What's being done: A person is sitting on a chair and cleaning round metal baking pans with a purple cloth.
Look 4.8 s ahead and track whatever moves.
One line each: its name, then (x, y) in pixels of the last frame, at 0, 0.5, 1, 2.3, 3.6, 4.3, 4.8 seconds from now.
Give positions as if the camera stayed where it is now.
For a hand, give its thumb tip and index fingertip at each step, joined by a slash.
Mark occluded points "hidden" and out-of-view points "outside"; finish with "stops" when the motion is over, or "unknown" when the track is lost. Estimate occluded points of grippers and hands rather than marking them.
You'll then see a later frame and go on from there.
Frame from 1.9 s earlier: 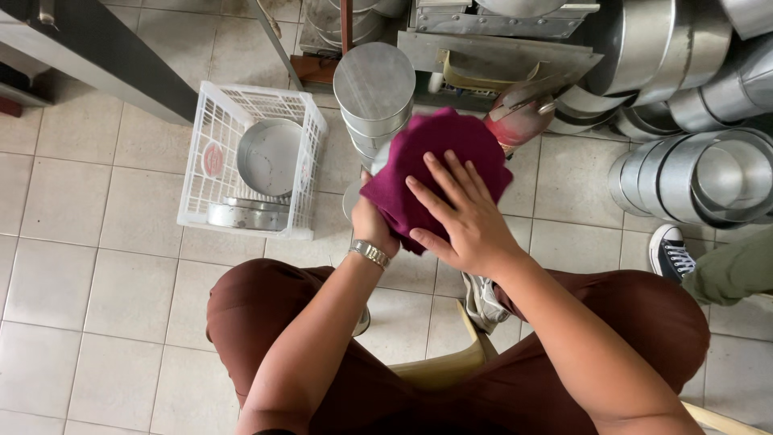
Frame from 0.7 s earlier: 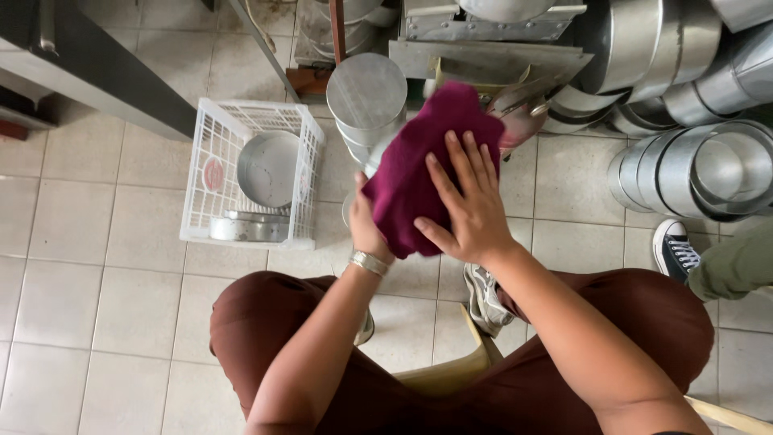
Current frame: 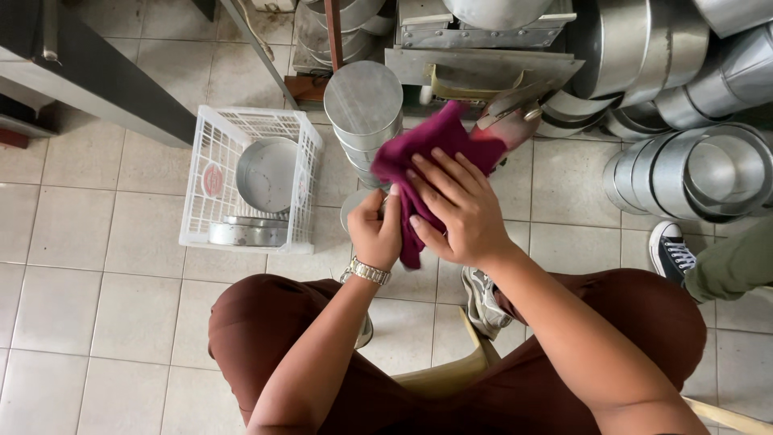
purple cloth: (432, 163) (482, 212) (513, 188) (434, 209) (458, 221) (426, 210) (435, 193)
deep round metal pan: (423, 193) (416, 195) (436, 158) (443, 161) (449, 187) (434, 181) (415, 166)
left hand: (394, 196)/(394, 223) (337, 175)/(376, 178) (401, 196)/(357, 160) (405, 194)/(390, 166) (405, 187)/(395, 181) (396, 183)/(379, 177) (386, 178)/(356, 162)
right hand: (408, 222)/(404, 183) (467, 167)/(440, 174) (463, 170)/(455, 186) (430, 235)/(422, 235) (411, 238)/(394, 233) (413, 242)/(425, 200) (451, 196)/(428, 187)

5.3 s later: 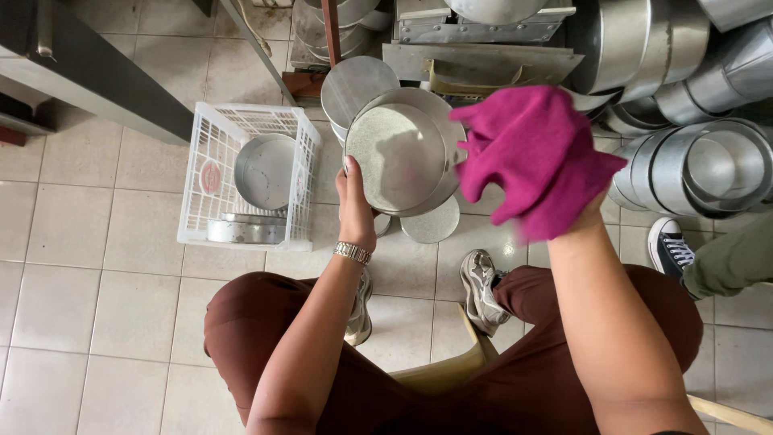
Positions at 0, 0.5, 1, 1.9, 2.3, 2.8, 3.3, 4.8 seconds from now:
purple cloth: (534, 157) (416, 206) (419, 207) (434, 201) (434, 212) (421, 218) (428, 218) (463, 197)
deep round metal pan: (403, 151) (409, 149) (419, 156) (422, 156) (433, 166) (441, 165) (445, 176) (437, 165)
left hand: (347, 167)/(351, 168) (373, 171)/(344, 157) (389, 180)/(353, 152) (406, 185)/(359, 158) (386, 177)/(375, 173) (391, 192)/(384, 169) (396, 203)/(391, 175) (424, 199)/(382, 143)
right hand: (577, 122)/(507, 107) (406, 255)/(407, 233) (420, 246)/(418, 230) (422, 227)/(424, 233) (424, 235)/(425, 243) (416, 246)/(402, 225) (422, 251)/(409, 229) (458, 185)/(464, 203)

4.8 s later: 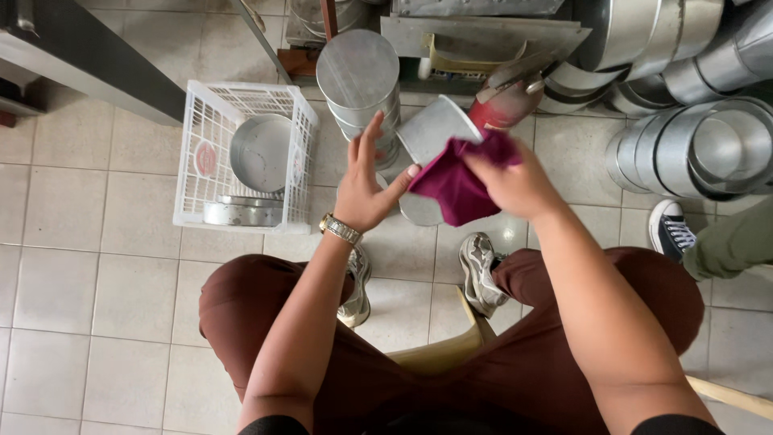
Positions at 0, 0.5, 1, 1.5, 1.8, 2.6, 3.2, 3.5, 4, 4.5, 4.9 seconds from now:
purple cloth: (464, 176) (517, 132) (512, 138) (653, 120) (498, 191) (520, 183) (545, 161) (535, 159) (529, 163) (525, 167) (522, 169)
deep round metal pan: (437, 143) (443, 146) (445, 162) (452, 181) (450, 158) (453, 171) (428, 192) stops
left hand: (423, 178)/(380, 120) (449, 230)/(382, 122) (481, 247)/(462, 123) (457, 208)/(435, 149) (394, 158)/(450, 160) (451, 225)/(452, 211) (420, 235)/(438, 234) (411, 240)/(434, 237) (419, 234)/(437, 234) stops
right hand: (458, 163)/(464, 182) (531, 115)/(509, 123) (545, 113)/(527, 144) (696, 79)/(682, 78) (503, 225)/(502, 189) (547, 198)/(519, 166) (566, 174)/(550, 144) (559, 173)/(542, 145) (554, 175)/(536, 153) (550, 180)/(532, 155) (548, 180)/(529, 154)

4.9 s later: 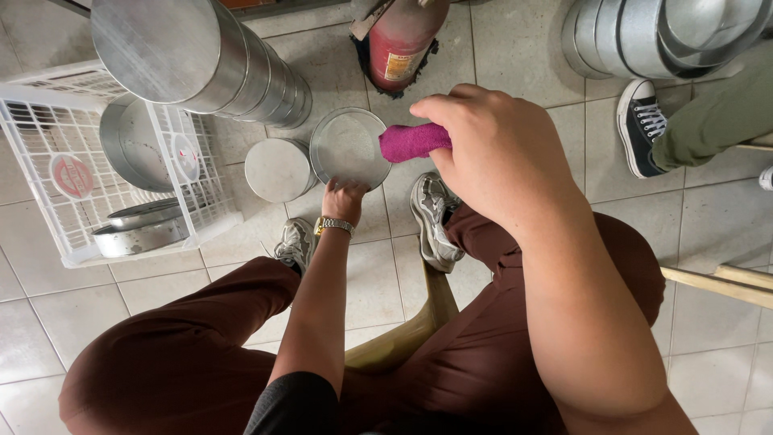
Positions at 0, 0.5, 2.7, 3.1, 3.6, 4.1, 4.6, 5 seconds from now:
purple cloth: (414, 143) (408, 90) (339, 181) (466, 99) (230, 217) (257, 210) (242, 215) (233, 299)
shallow round metal pan: (144, 210) (144, 210) (144, 210) (144, 210) (137, 226) (136, 221) (23, 177) (98, 154)
left hand: (359, 199)/(372, 193) (377, 211)/(373, 196) (32, 257)/(35, 248) (143, 215)/(152, 214) (126, 218)/(129, 216) (177, 230)/(155, 226) (5, 192)/(17, 217) (21, 192)/(57, 167)
right hand: (451, 153)/(421, 118) (463, 80)/(455, 65) (407, 131)/(292, 55) (482, 69)/(465, 78) (199, 173)/(219, 185) (227, 172)/(250, 181) (216, 139)/(198, 180) (239, 202)/(133, 233)

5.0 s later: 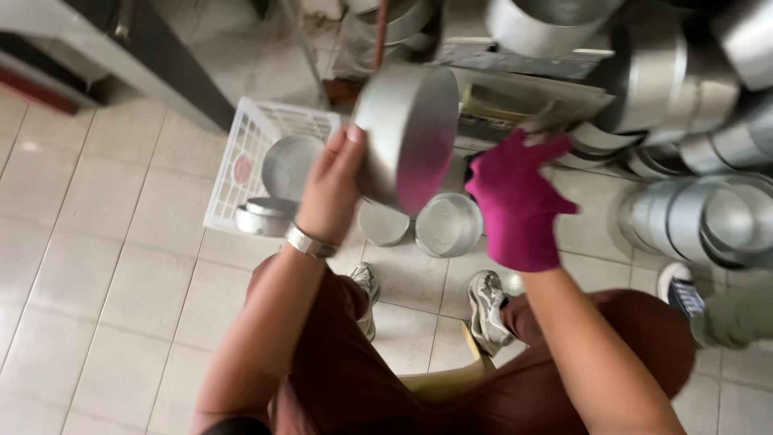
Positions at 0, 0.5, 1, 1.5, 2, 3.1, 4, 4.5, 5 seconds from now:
purple cloth: (519, 199) (549, 230) (503, 215) (494, 213) (498, 202) (471, 202) (464, 217) (464, 208) (472, 204)
shallow round metal pan: (406, 137) (480, 209) (462, 206) (461, 191) (458, 196) (458, 213) (448, 220) (450, 225) (450, 217)
left hand: (355, 142)/(366, 139) (458, 211)/(471, 217) (424, 202)/(442, 216) (405, 186)/(429, 197) (420, 183)/(428, 210) (437, 223)/(441, 243) (430, 194)/(421, 230) (401, 197)/(417, 228) (402, 195)/(409, 235)
right hand: (560, 150)/(501, 152) (547, 203)/(516, 176) (481, 205)/(494, 172) (444, 268)/(484, 205) (478, 232)/(497, 185) (467, 241)/(461, 201) (472, 221)/(476, 196) (465, 217)/(484, 169) (477, 217)/(495, 172)

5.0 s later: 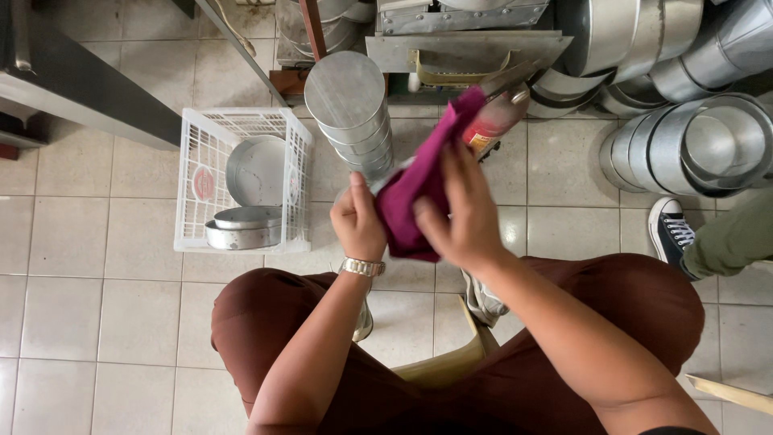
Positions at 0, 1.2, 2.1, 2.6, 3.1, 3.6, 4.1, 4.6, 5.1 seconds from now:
purple cloth: (423, 187) (437, 184) (431, 174) (421, 181) (415, 159) (425, 163) (468, 184) (466, 211) (469, 184)
shallow round metal pan: (408, 203) (411, 202) (416, 180) (429, 174) (394, 168) (403, 171) (427, 183) (415, 180) (426, 141)
left hand: (355, 186)/(369, 226) (354, 191)/(370, 227) (363, 170)/(393, 191) (367, 180)/(391, 166) (329, 166)/(389, 164) (343, 161)/(364, 161) (375, 197)/(386, 226) (338, 177)/(367, 177) (361, 175)/(365, 162)
right hand: (428, 200)/(441, 152) (457, 165)/(455, 141) (421, 201)/(426, 153) (396, 241)/(385, 199) (408, 227)/(400, 181) (409, 215)/(402, 173) (484, 176)/(468, 141) (489, 161)/(455, 153) (487, 168)/(469, 188)

